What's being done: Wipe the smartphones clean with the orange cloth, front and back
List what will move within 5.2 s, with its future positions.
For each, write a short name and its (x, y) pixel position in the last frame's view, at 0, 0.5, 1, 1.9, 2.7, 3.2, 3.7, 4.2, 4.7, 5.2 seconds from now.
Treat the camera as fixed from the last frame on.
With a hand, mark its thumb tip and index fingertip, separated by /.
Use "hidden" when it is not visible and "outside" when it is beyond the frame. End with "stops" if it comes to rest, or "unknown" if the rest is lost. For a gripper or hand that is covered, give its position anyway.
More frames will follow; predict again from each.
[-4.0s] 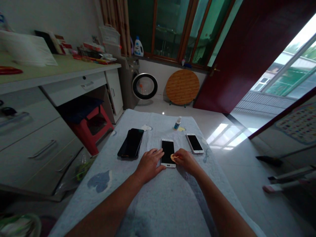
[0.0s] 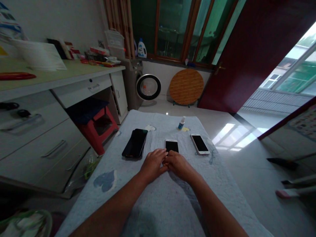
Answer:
orange cloth: (171, 147) (174, 152) (175, 150) (177, 145) (172, 140) (171, 159) (175, 147) (178, 147) (178, 147) (180, 145)
right hand: (167, 163)/(164, 167) (177, 153)/(172, 153) (167, 163)/(165, 167) (179, 145)/(176, 144) (173, 140)/(171, 141) (172, 158)/(170, 162) (176, 148)/(174, 148) (178, 146)/(178, 147) (179, 146)/(178, 148) (179, 146)/(177, 145)

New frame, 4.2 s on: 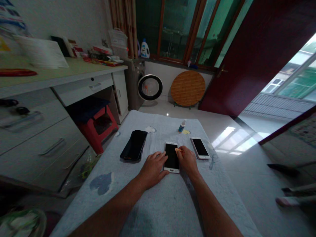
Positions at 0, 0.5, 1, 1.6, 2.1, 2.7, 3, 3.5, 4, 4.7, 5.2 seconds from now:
orange cloth: (177, 150) (178, 150) (180, 149) (177, 154) (178, 150) (176, 147) (171, 142) (164, 141) (173, 142) (179, 162) (179, 177)
right hand: (178, 150)/(177, 151) (179, 150)/(177, 152) (179, 150)/(177, 148) (176, 156)/(175, 156) (178, 151)/(177, 151) (177, 148)/(175, 149) (173, 142)/(171, 143) (165, 141)/(163, 142) (175, 142)/(173, 143) (181, 162)/(179, 163) (181, 176)/(178, 179)

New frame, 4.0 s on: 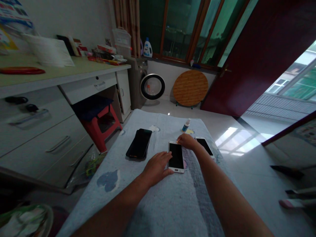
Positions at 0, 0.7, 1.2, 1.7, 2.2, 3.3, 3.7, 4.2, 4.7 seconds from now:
orange cloth: (178, 142) (184, 161) (184, 176) (179, 174) hidden (172, 170) (175, 156) (168, 139) (167, 147)
left hand: (172, 172)/(174, 157) (172, 172)/(174, 157) (173, 172)/(174, 158) (168, 165)/(175, 158) (167, 165)/(175, 158) (169, 175)/(175, 158) (172, 172)/(176, 160) stops
right hand: (179, 141)/(178, 143) (186, 162)/(184, 162) (186, 176)/(184, 178) (180, 174)/(178, 176) (169, 171)/(167, 170) (172, 169)/(170, 170) (176, 155)/(174, 154) (169, 138)/(168, 139) (167, 148)/(166, 150)

